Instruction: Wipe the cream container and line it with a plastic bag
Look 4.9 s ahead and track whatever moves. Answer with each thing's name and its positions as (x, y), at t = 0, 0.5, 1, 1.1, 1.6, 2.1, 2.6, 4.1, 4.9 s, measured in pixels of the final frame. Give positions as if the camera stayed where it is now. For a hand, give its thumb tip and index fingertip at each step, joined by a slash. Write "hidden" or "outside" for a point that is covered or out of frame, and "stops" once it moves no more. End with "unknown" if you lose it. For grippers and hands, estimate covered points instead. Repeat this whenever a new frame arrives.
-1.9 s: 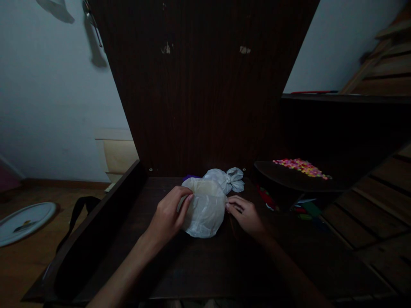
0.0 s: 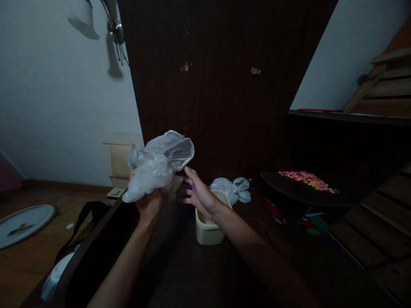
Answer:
thin white plastic bag: (159, 166) (170, 185) (161, 192) (162, 193) (165, 185) (166, 185) stops
white plastic bag with handles: (229, 190) (229, 190) (229, 190) (229, 190) (229, 190) (229, 190) (228, 190) (231, 166) (225, 187)
left hand: (161, 178)/(164, 171) (176, 191)/(171, 174) (167, 190)/(164, 190) (168, 193)/(165, 193) (162, 190)/(163, 185) (166, 187)/(166, 186) (164, 188)/(157, 179) (217, 229)/(214, 186) (208, 193)/(201, 197)
right hand: (185, 167)/(180, 167) (171, 185)/(172, 177) (238, 182)/(236, 183) (245, 191)/(243, 191) (257, 221)/(255, 223) (243, 199)/(240, 199) (236, 191)/(236, 192) (248, 149)/(246, 151) (233, 164)/(232, 162)

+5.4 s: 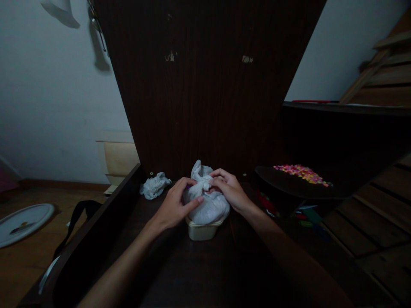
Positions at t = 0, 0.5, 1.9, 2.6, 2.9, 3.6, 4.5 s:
left hand: (201, 198)/(198, 187) (196, 207)/(199, 183) (200, 191)/(201, 193) (201, 191)/(202, 193) (199, 192)/(203, 192) (202, 194)/(202, 197) (197, 195)/(201, 197)

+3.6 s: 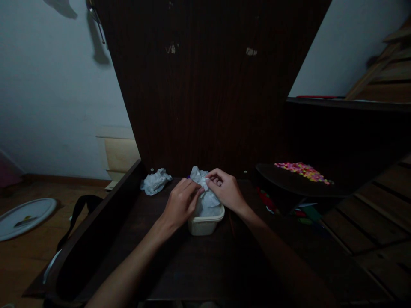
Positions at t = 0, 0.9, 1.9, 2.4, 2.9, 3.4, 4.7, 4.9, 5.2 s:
left hand: (202, 190)/(202, 193) (197, 192)/(202, 193) (200, 188)/(201, 192) (196, 191)/(201, 194) (198, 189)/(200, 189) (201, 192)/(202, 194) (204, 190)/(203, 189) (200, 189)/(199, 193) (193, 183)/(193, 189)
right hand: (207, 182)/(206, 181) (209, 183)/(206, 181) (210, 182)/(204, 183) (211, 183)/(202, 178) (210, 182)/(205, 186) (206, 186)/(199, 186) (209, 184)/(205, 180) (209, 185)/(205, 182) (213, 183)/(209, 181)

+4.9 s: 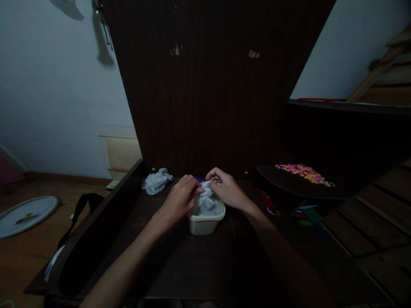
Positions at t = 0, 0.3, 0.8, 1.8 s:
white plastic bag with handles: (207, 200) (206, 198) (203, 190) (209, 180)
left hand: (201, 188)/(201, 192) (195, 183)/(195, 188) (194, 171)/(185, 166) (197, 176)/(195, 177)
right hand: (210, 185)/(207, 182) (214, 183)/(210, 181) (215, 191)/(209, 180) (230, 146)/(226, 148)

